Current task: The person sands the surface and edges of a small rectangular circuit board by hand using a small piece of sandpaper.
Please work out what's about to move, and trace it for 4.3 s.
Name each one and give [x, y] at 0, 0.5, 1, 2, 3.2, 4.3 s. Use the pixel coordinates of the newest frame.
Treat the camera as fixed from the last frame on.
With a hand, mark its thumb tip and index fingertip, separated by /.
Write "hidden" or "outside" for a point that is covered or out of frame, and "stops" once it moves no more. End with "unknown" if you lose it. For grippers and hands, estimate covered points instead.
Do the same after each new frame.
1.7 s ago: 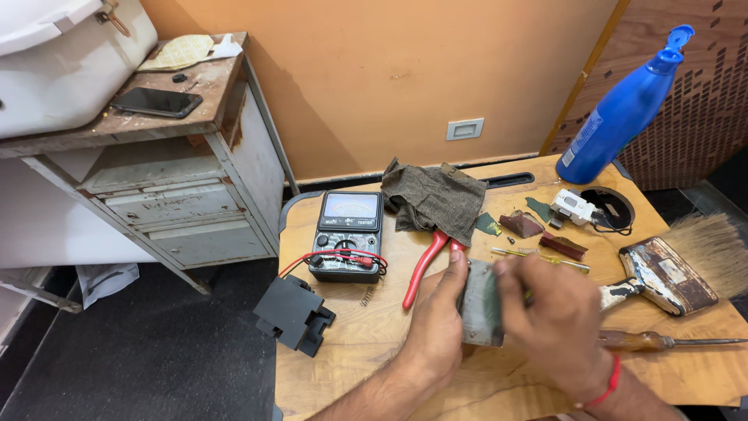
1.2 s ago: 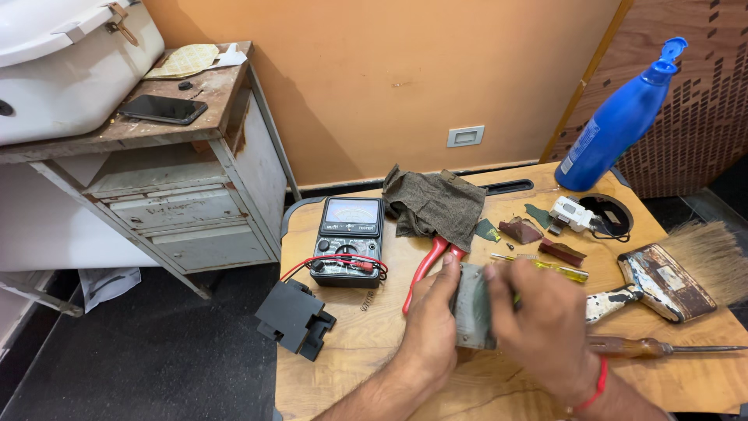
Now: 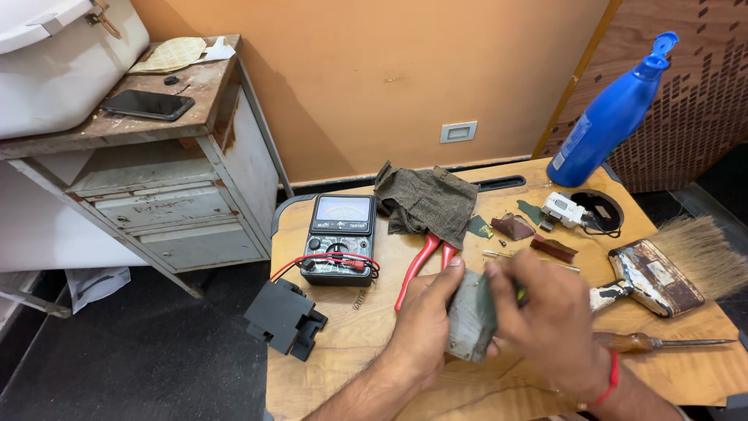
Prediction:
grey rectangular block (circuit board unit): [470, 317] [467, 328] [469, 329] [477, 338] [479, 337] [472, 326]
green sandpaper piece: [487, 304] [497, 302] [493, 323] [503, 314] [508, 312] [492, 314]
left hand: [451, 260]/[492, 295] [462, 268]/[491, 310] [471, 270]/[497, 309] [479, 275]/[507, 314] [478, 278]/[506, 313] [462, 269]/[494, 302]
right hand: [490, 268]/[507, 276] [499, 271]/[520, 283] [496, 287]/[510, 294] [505, 277]/[523, 289] [510, 279]/[527, 287] [502, 277]/[514, 286]

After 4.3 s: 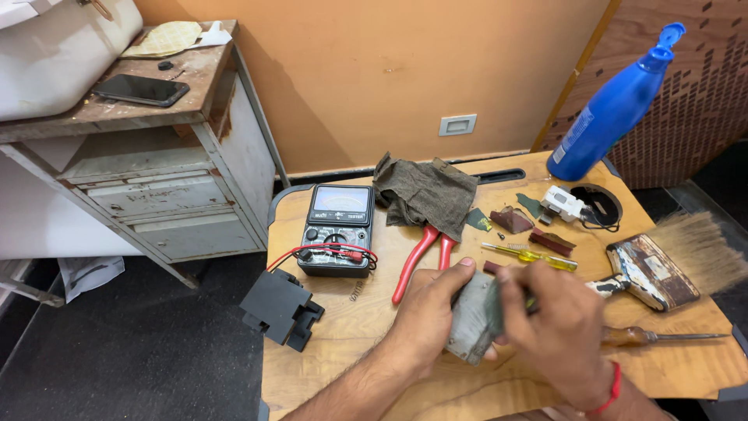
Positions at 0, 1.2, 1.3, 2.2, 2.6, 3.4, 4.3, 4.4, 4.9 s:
grey rectangular block (circuit board unit): [475, 318] [464, 297] [465, 300] [466, 292] [462, 289] [461, 289] [470, 293] [469, 292] [474, 302]
green sandpaper piece: [496, 306] [472, 317] [485, 298] [460, 325] [457, 314] [472, 287] [505, 281] [496, 291] [497, 286]
left hand: [466, 261]/[497, 295] [451, 242]/[477, 273] [446, 249]/[480, 281] [441, 245]/[471, 252] [443, 242]/[473, 257] [437, 248]/[468, 256] [438, 243]/[492, 263] [438, 239]/[483, 246] [439, 249]/[485, 266]
right hand: [506, 270]/[518, 280] [488, 280]/[499, 289] [499, 262]/[513, 274] [472, 291]/[483, 295] [466, 280]/[483, 297] [476, 259]/[489, 273] [509, 242]/[519, 256] [501, 261]/[512, 270] [505, 249]/[521, 264]

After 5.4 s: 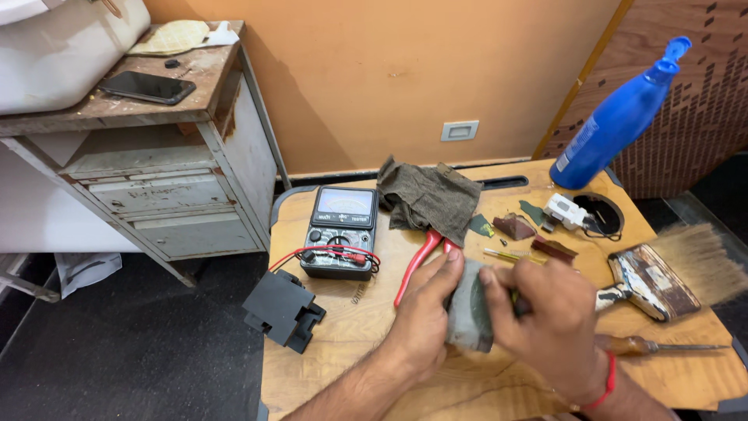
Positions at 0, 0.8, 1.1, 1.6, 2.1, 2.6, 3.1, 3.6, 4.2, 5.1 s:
grey rectangular block (circuit board unit): [469, 306] [470, 308] [465, 305] [468, 306] [469, 314] [479, 331] [481, 335] [482, 336] [476, 318] [470, 314]
green sandpaper piece: [480, 303] [484, 296] [479, 298] [490, 282] [488, 294] [509, 293] [508, 301] [511, 294] [508, 298] [496, 298]
left hand: [450, 249]/[491, 259] [445, 253]/[484, 269] [445, 249]/[478, 261] [444, 253]/[479, 277] [452, 255]/[481, 282] [473, 272]/[509, 288] [477, 274]/[510, 299] [477, 278]/[507, 299] [458, 262]/[490, 288] [456, 262]/[489, 285]
right hand: [490, 267]/[511, 282] [496, 260]/[512, 275] [489, 263]/[504, 277] [499, 251]/[516, 266] [498, 257]/[517, 274] [514, 261]/[533, 274] [515, 268]/[533, 282] [515, 264]/[533, 279] [514, 274]/[530, 291] [504, 272]/[519, 284]

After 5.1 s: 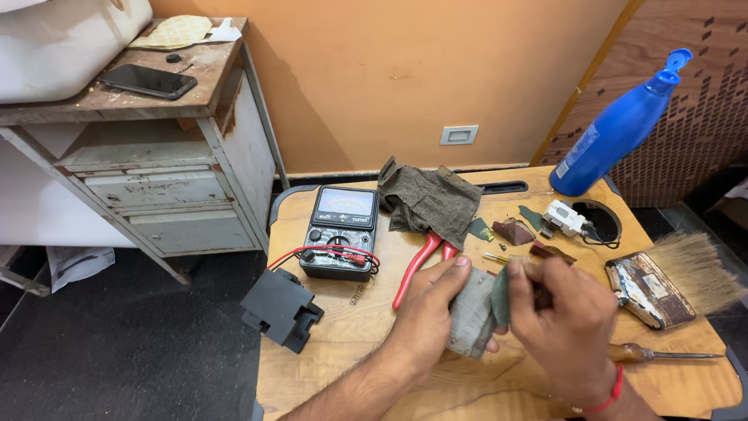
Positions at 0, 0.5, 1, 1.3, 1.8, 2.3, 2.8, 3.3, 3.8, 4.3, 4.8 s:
grey rectangular block (circuit board unit): [473, 313] [473, 309] [471, 310] [471, 312] [469, 303] [475, 318] [469, 304] [466, 316] [466, 306] [466, 295] [465, 303]
green sandpaper piece: [500, 297] [478, 328] [500, 290] [492, 299] [465, 322] [486, 293] [458, 340] [474, 319] [475, 311] [455, 332] [480, 290]
left hand: [461, 261]/[493, 284] [460, 247]/[491, 265] [451, 256]/[485, 279] [449, 264]/[482, 282] [455, 257]/[484, 265] [437, 262]/[489, 287] [423, 251]/[490, 265] [428, 253]/[483, 276] [422, 246]/[477, 247] [428, 242]/[489, 263] [421, 250]/[475, 261]
right hand: [508, 272]/[523, 284] [494, 293]/[509, 309] [508, 265]/[524, 281] [502, 267]/[514, 282] [480, 289]/[492, 300] [491, 264]/[506, 282] [465, 306]/[486, 318] [481, 288]/[502, 308] [478, 285]/[502, 307] [463, 298]/[484, 319] [484, 267]/[502, 284]

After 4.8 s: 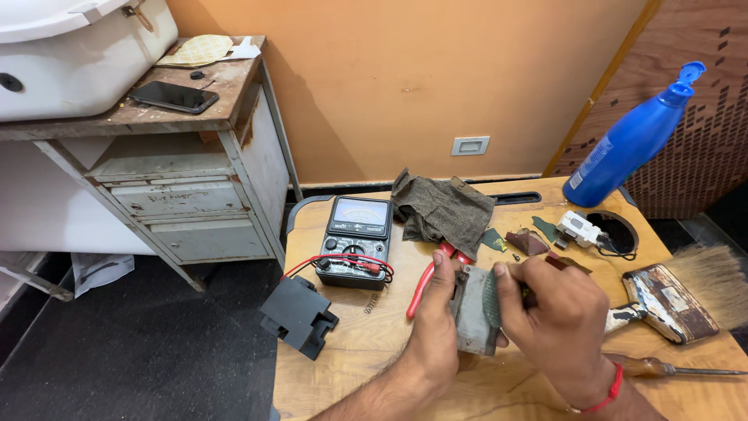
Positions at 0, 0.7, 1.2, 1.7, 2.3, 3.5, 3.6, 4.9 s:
green sandpaper piece: [492, 298] [484, 298] [472, 323] [471, 323] [470, 340] [504, 313] [508, 301] [506, 297]
left hand: [433, 258]/[487, 270] [440, 256]/[499, 274] [437, 253]/[495, 271] [443, 261]/[494, 268] [432, 239]/[480, 251] [440, 249]/[481, 258] [439, 247]/[483, 265] [447, 256]/[487, 273]
right hand: [496, 275]/[514, 293] [491, 271]/[512, 286] [477, 297]/[499, 317] [482, 291]/[504, 309] [481, 303]/[502, 321] [513, 282]/[529, 294] [519, 275]/[532, 284] [518, 275]/[523, 270]

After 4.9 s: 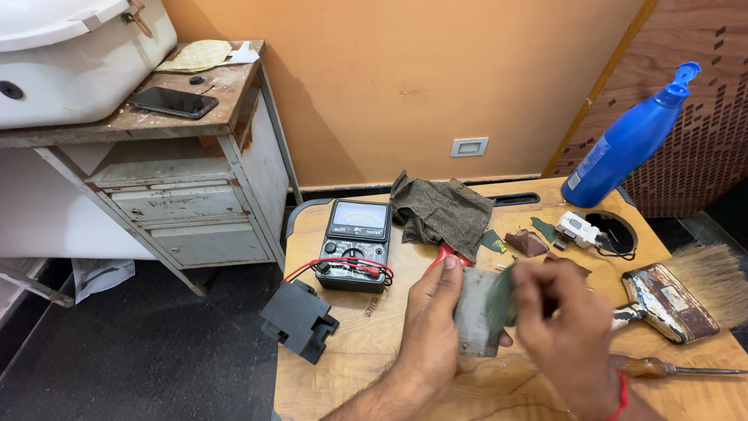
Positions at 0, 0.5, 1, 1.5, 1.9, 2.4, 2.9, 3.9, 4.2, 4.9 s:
green sandpaper piece: [503, 299] [506, 287] [484, 314] [506, 286] [490, 312] [500, 299] [508, 300] [496, 314] [499, 303] [485, 310]
left hand: [444, 260]/[484, 275] [451, 264]/[488, 282] [458, 250]/[487, 272] [450, 262]/[481, 282] [452, 257]/[482, 271] [445, 263]/[477, 271] [450, 256]/[482, 269] [443, 260]/[476, 265] [444, 261]/[476, 269] [445, 255]/[474, 270]
right hand: [514, 277]/[519, 272] [519, 261]/[523, 257] [505, 276]/[513, 273] [518, 268]/[525, 267] [502, 288]/[509, 287] [511, 277]/[516, 279] [520, 275]/[528, 276] [505, 294]/[507, 286] [508, 283]/[511, 276] [496, 288]/[499, 278]

